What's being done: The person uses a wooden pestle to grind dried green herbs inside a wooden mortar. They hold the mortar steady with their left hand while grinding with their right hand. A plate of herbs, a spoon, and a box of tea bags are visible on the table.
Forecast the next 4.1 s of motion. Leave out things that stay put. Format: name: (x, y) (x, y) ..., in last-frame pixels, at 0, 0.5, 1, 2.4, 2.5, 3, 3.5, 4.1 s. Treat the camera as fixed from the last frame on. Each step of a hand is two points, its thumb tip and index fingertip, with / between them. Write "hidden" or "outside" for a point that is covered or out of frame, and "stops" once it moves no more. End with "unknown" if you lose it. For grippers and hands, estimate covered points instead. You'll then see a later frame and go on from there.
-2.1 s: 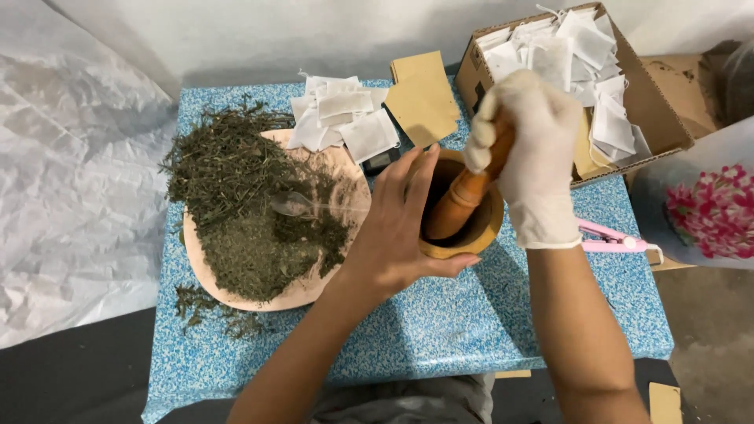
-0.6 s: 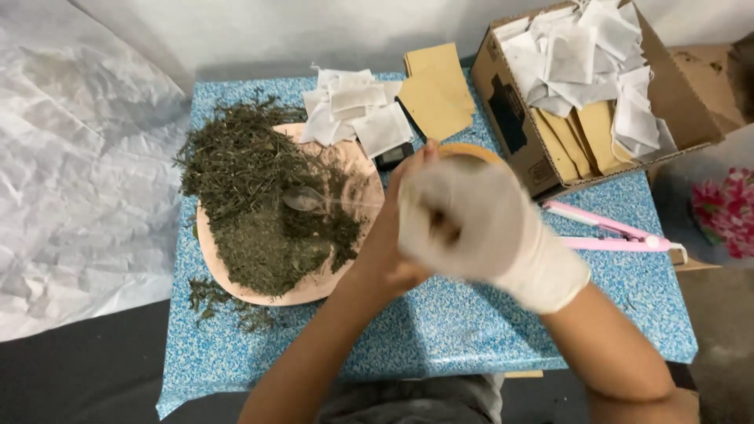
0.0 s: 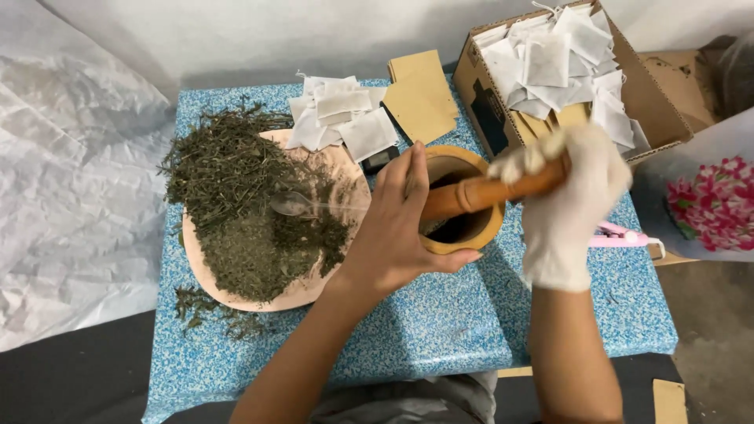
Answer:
wooden pestle: (495, 188) (429, 176) (479, 235) (479, 231) (498, 222) (525, 206) (533, 206) (495, 222)
wooden mortar: (452, 201) (451, 207) (454, 203) (454, 200) (451, 202) (453, 221) stops
left hand: (475, 258)/(424, 147) (474, 265)/(428, 162) (475, 260)/(420, 146) (476, 262)/(389, 140) (476, 258)/(385, 138) (464, 286)/(384, 159) (462, 291)/(408, 162) (463, 289)/(394, 156)
right hand: (562, 128)/(543, 157) (393, 110)/(410, 145) (473, 239)/(455, 252) (482, 264)/(469, 261) (516, 205)/(496, 237) (553, 182)/(543, 207) (555, 167)/(522, 189) (509, 186)/(509, 213)

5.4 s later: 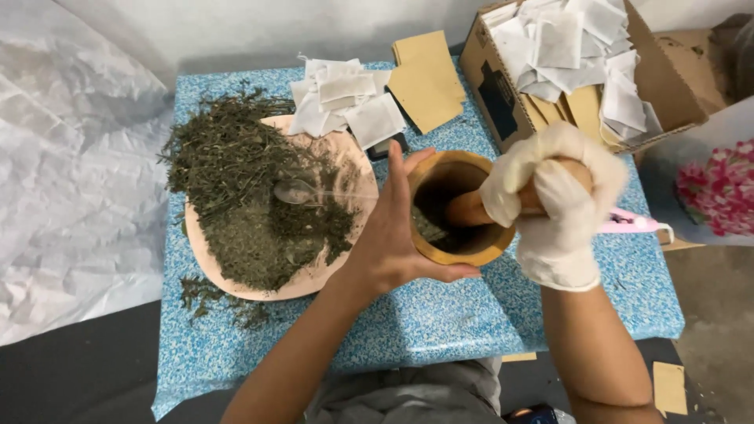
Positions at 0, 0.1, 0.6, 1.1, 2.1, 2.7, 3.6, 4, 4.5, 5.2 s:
wooden pestle: (518, 198) (545, 204) (537, 201) (503, 204) (523, 210) (533, 194) (497, 195) (495, 195) (500, 198) (511, 199)
left hand: (471, 277)/(392, 148) (471, 278)/(391, 148) (473, 276)/(402, 141) (472, 277)/(402, 141) (475, 278)/(407, 141) (474, 277)/(407, 140) (475, 271)/(382, 175) (476, 270)/(390, 172) (493, 255)/(403, 162) (480, 262)/(400, 172)
right hand: (535, 168)/(516, 186) (530, 191)/(539, 192) (540, 164)/(527, 190) (506, 172)/(490, 180) (527, 169)/(503, 196) (519, 167)/(525, 178) (461, 218)/(472, 181) (460, 220)/(469, 173) (456, 205)/(469, 182) (456, 194)/(462, 187)

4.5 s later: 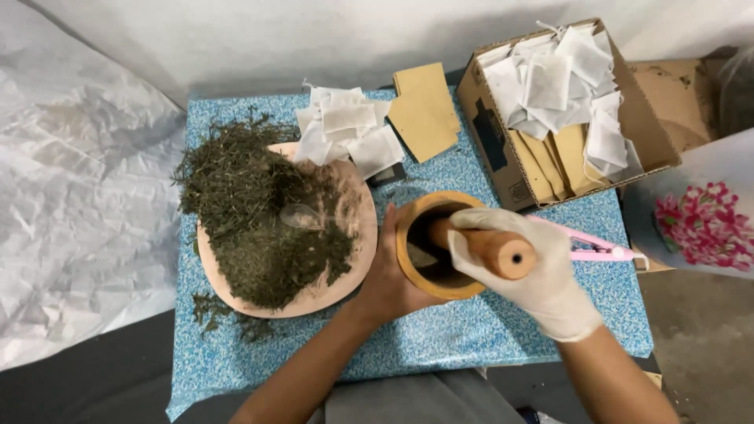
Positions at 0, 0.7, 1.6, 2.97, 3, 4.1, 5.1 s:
left hand: (478, 284)/(400, 203) (467, 289)/(397, 207) (463, 287)/(395, 211) (466, 283)/(400, 207) (468, 283)/(400, 206) (471, 289)/(399, 211) (459, 295)/(410, 217)
right hand: (444, 248)/(457, 229) (445, 239)/(450, 233) (439, 227)/(442, 223) (441, 233)/(444, 224) (439, 240)/(441, 231) (437, 229)/(441, 225) (448, 255)/(451, 249)

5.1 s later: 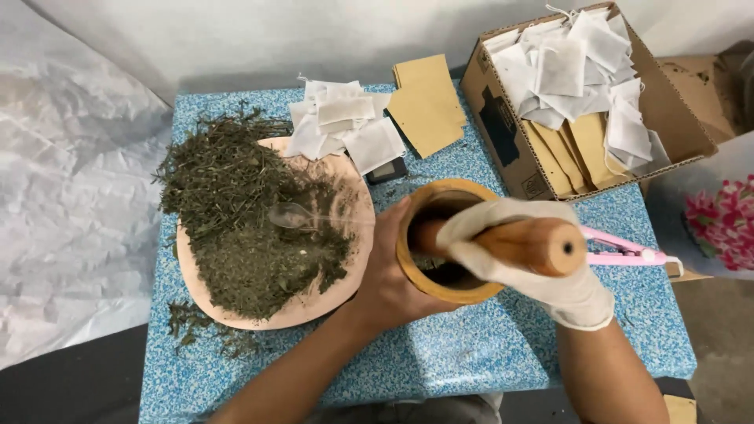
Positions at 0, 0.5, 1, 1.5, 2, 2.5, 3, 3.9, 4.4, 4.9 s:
wooden pestle: (501, 241) (516, 229) (459, 213) (476, 228) (510, 222) (493, 246) (500, 260) (507, 237) (495, 231) (503, 242)
left hand: (468, 299)/(408, 204) (466, 295)/(406, 206) (476, 297)/(420, 200) (473, 293)/(406, 206) (468, 297)/(404, 204) (478, 298)/(419, 204) (467, 294)/(405, 204) (470, 291)/(408, 203) (469, 289)/(423, 198) (477, 292)/(413, 199)
right hand: (453, 245)/(457, 237) (465, 228)/(468, 227) (423, 218)/(442, 229) (437, 244)/(445, 248) (471, 251)/(460, 224) (460, 278)/(444, 244) (467, 292)/(445, 238) (475, 259)/(468, 228) (464, 266)/(447, 222) (479, 272)/(452, 223)

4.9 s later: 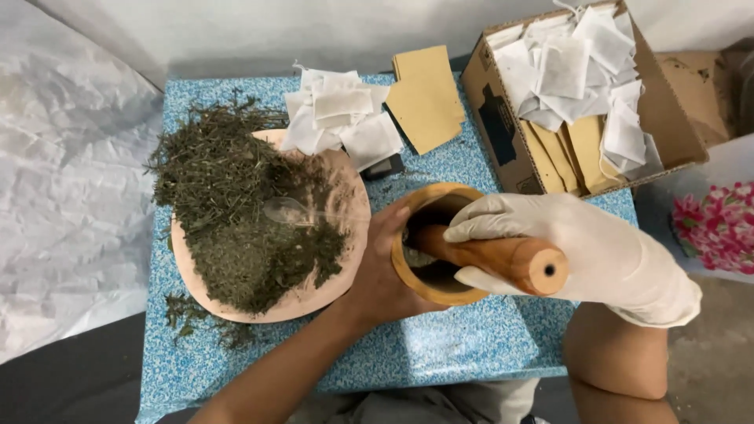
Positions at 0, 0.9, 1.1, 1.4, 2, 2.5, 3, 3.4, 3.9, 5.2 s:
wooden pestle: (492, 254) (511, 251) (487, 260) (504, 242) (493, 235) (514, 227) (480, 232) (477, 221) (507, 202) (494, 213)
wooden mortar: (451, 244) (453, 242) (450, 244) (451, 243) (448, 223) stops
left hand: (467, 295)/(407, 210) (470, 292)/(410, 209) (468, 301)/(414, 210) (459, 296)/(406, 212) (457, 275)/(403, 191) (453, 270)/(412, 183) (475, 280)/(421, 185) (469, 271)/(410, 189) (457, 276)/(395, 198) (462, 273)/(397, 198)
right hand: (469, 282)/(444, 233) (478, 279)/(461, 225) (456, 285)/(443, 245) (474, 277)/(457, 221) (479, 266)/(460, 203) (485, 259)/(472, 199) (434, 252)/(432, 209) (438, 236)/(434, 211) (486, 188)/(495, 218) (447, 200)/(460, 195)

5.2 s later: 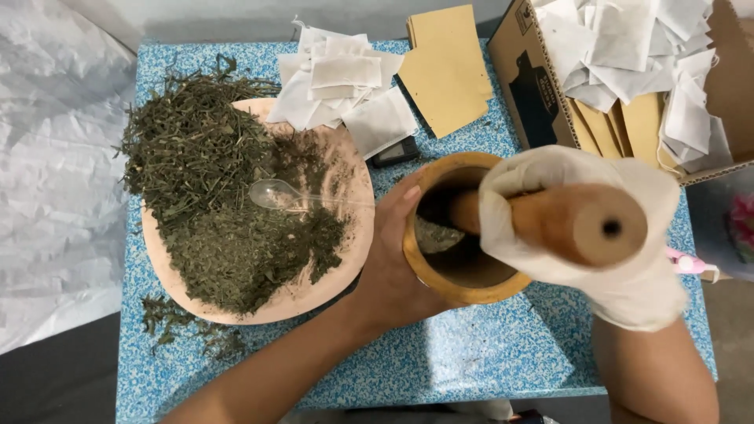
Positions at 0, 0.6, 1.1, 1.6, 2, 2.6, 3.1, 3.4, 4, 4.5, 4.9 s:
wooden pestle: (547, 219) (519, 261) (601, 296) (531, 248) (527, 251) (535, 255) (559, 255) (544, 244) (546, 233) (537, 221) (540, 221)
left hand: (491, 286)/(416, 194) (488, 287)/(411, 194) (479, 292)/(416, 193) (515, 287)/(454, 181) (504, 285)/(413, 199) (493, 288)/(422, 183) (493, 288)/(408, 192) (498, 285)/(416, 189) (503, 286)/(423, 187) (492, 283)/(418, 194) (495, 280)/(423, 190)
right hand: (481, 199)/(500, 193) (477, 247)/(467, 231) (527, 280)/(519, 239) (485, 262)/(469, 215) (474, 270)/(466, 220) (493, 267)/(480, 228) (484, 256)/(478, 214) (464, 253)/(461, 221) (459, 252)/(449, 220) (540, 241)/(556, 140) (490, 227)/(532, 156)

